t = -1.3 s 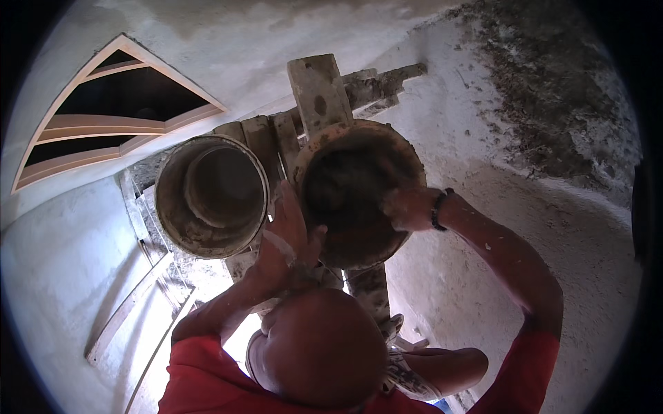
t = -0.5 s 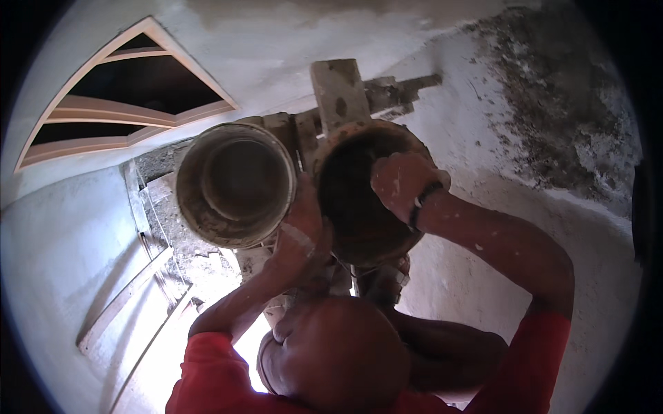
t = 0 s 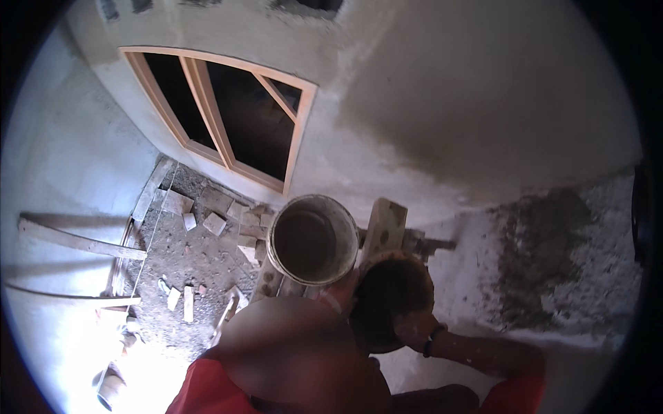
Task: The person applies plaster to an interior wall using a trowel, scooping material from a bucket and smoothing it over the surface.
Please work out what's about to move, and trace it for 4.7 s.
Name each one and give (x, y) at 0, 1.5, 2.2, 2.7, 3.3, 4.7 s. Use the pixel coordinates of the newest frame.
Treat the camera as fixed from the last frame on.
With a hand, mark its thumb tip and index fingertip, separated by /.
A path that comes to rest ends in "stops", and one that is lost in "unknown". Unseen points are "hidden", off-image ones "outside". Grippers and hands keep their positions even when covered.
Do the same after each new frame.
white bucket with blue label: (313, 240) (403, 261) (407, 287) (404, 276) (305, 215) (318, 223)
wooden-handled trowel: hidden (426, 320) (427, 319) (426, 320) (423, 321) (407, 307)
left hand: (354, 305)/(358, 274) (392, 226)/(436, 217) (431, 267)/(450, 256) (418, 256)/(446, 249) (286, 206)/(288, 178) (374, 279)/(373, 268)
right hand: (403, 329)/(404, 328) (424, 334)/(429, 323) (427, 330)/(427, 328) (427, 332)/(425, 329) (423, 339)/(429, 324) (409, 319)/(409, 315)

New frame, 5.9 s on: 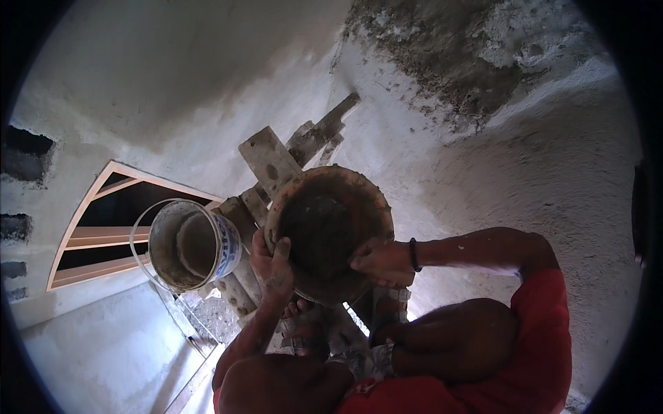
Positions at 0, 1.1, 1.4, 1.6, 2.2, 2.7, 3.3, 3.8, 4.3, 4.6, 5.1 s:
mortar-caked orange bucket: (328, 234) (334, 230) (336, 229) (333, 231) (335, 234) (336, 229) (345, 225) (350, 219) (355, 224) (355, 224) (352, 228)
wooden-handled trowel: (351, 263) (367, 225) (368, 248) (372, 224) (361, 251) (361, 209) (352, 195) (348, 200) (363, 205) (370, 204) (375, 230)
left hand: (286, 237)/(275, 225) (284, 232)/(277, 216) (287, 228)/(281, 214) (284, 230)/(277, 217) (292, 229)/(286, 213) (289, 224)/(284, 208) (289, 218)/(284, 203) (290, 223)/(277, 206) (293, 230)/(280, 210) (295, 234)/(283, 213) (294, 238)/(281, 221)
right hand: (353, 268)/(354, 267) (377, 227)/(368, 215) (382, 255)/(374, 247) (387, 232)/(379, 221) (370, 259)/(373, 254) (369, 216)/(367, 207) (376, 203)/(361, 189) (364, 211)/(366, 209) (377, 209)/(373, 204) (391, 213)/(385, 204) (387, 241)/(393, 236)

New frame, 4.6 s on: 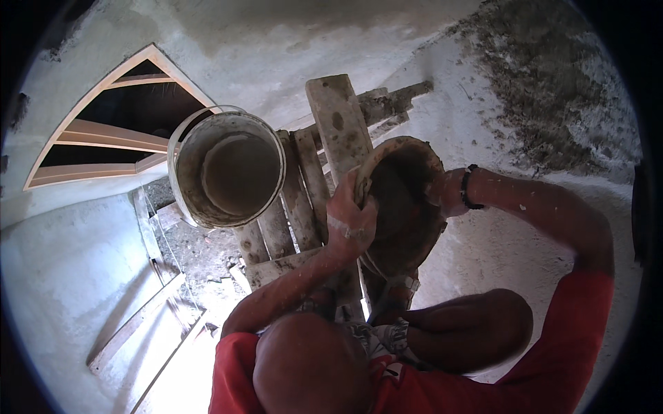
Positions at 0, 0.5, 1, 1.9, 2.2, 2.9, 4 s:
wooden-handled trowel: (427, 193) (432, 221) (427, 244) (427, 249) (425, 195) (425, 182) (428, 207)
left hand: (367, 198)/(361, 171) (363, 201)/(352, 178) (367, 202)/(361, 177) (365, 192)/(359, 170) (361, 193)/(352, 172) (383, 201)/(379, 175) (350, 191)/(343, 169)
right hand: (445, 209)/(439, 199) (441, 235)/(445, 232) (428, 254)/(429, 253) (441, 271)/(434, 262) (441, 214)/(432, 199) (438, 199)/(437, 196) (443, 196)/(431, 201)

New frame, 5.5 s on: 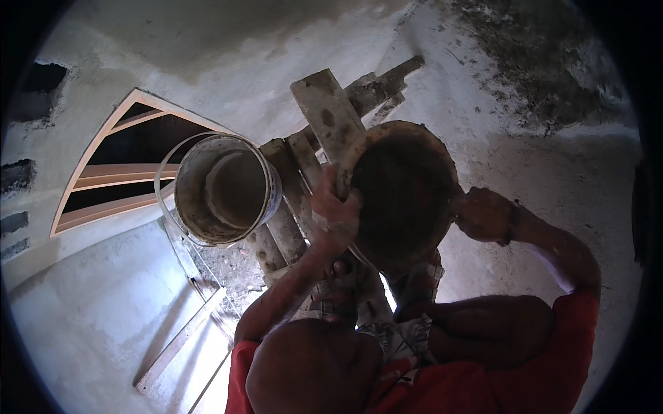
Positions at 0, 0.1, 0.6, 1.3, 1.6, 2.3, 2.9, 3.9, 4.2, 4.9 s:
wooden-handled trowel: (453, 207) (441, 207) (407, 207) (422, 188) (421, 228) (427, 188) (426, 196) (438, 192) (415, 226) (429, 200)
left hand: (353, 192)/(345, 169) (362, 195)/(352, 169) (351, 192)/(341, 164) (346, 183)/(338, 162) (349, 188)/(341, 167) (356, 186)/(343, 160) (350, 184)/(337, 160) (351, 184)/(338, 158) (357, 189)/(346, 159) (365, 185)/(359, 162)
right hand: (455, 216)/(454, 213) (438, 216)/(436, 212) (418, 223)/(418, 215) (432, 201)/(425, 188) (433, 239)/(421, 226) (444, 199)/(437, 192) (434, 215)/(428, 201) (444, 203)/(442, 196) (427, 241)/(431, 235) (436, 223)/(438, 214)

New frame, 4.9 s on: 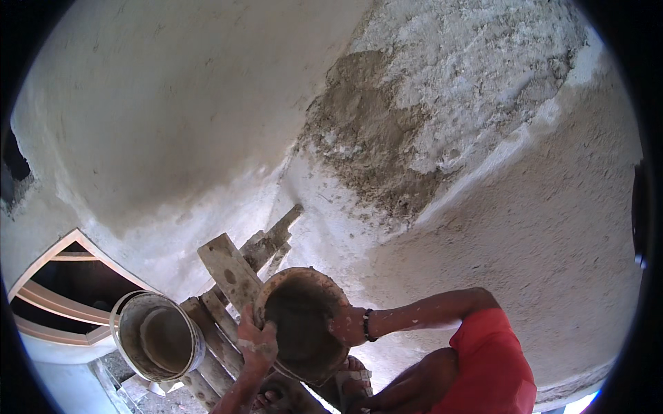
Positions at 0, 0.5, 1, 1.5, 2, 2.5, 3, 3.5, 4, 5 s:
wooden-handled trowel: (328, 322) (322, 338) (319, 301) (326, 333) (339, 298) (314, 344) (321, 298) (370, 301) (367, 312) (325, 309)
left hand: (268, 323)/(259, 308) (262, 326)/(252, 309) (262, 323)/(253, 307) (270, 327)/(260, 311) (261, 326)/(253, 312) (254, 327)/(245, 313) (259, 323)/(248, 307) (253, 330)/(246, 317) (264, 343)/(253, 330) (265, 318)/(259, 313)
right hand: (341, 336)/(341, 329) (336, 353)/(341, 343) (333, 317)/(329, 308) (334, 343)/(341, 339) (345, 308)/(348, 306) (333, 351)/(334, 348) (337, 308)/(328, 299) (383, 313)/(380, 316) (381, 307)/(372, 319) (335, 317)/(335, 313)

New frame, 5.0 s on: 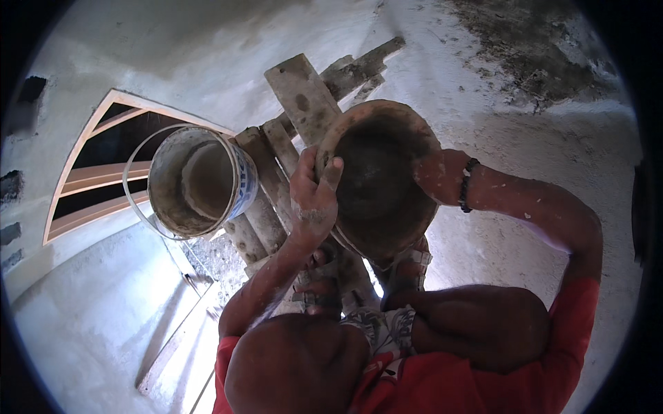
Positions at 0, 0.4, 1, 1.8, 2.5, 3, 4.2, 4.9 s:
mortar-caked orange bucket: (377, 179) (382, 182) (376, 176) (380, 177) (386, 174) (374, 178) (391, 180) (394, 172)
wooden-handled trowel: (414, 166) (404, 212) (439, 233) (415, 188) (390, 181) (405, 140) (416, 171) (443, 151)
left hand: (338, 159)/(331, 151) (343, 159)/(334, 150) (334, 157)/(329, 149) (336, 153)/(328, 153) (341, 156)/(333, 152) (328, 157)/(314, 159) (358, 163)/(351, 161) (359, 176)/(342, 183)
right hand: (424, 180)/(424, 175) (407, 229)/(414, 222) (447, 229)/(449, 247) (422, 202)/(426, 198) (405, 202)/(405, 194) (414, 167)/(420, 161) (425, 189)/(421, 177) (455, 167)/(449, 153)

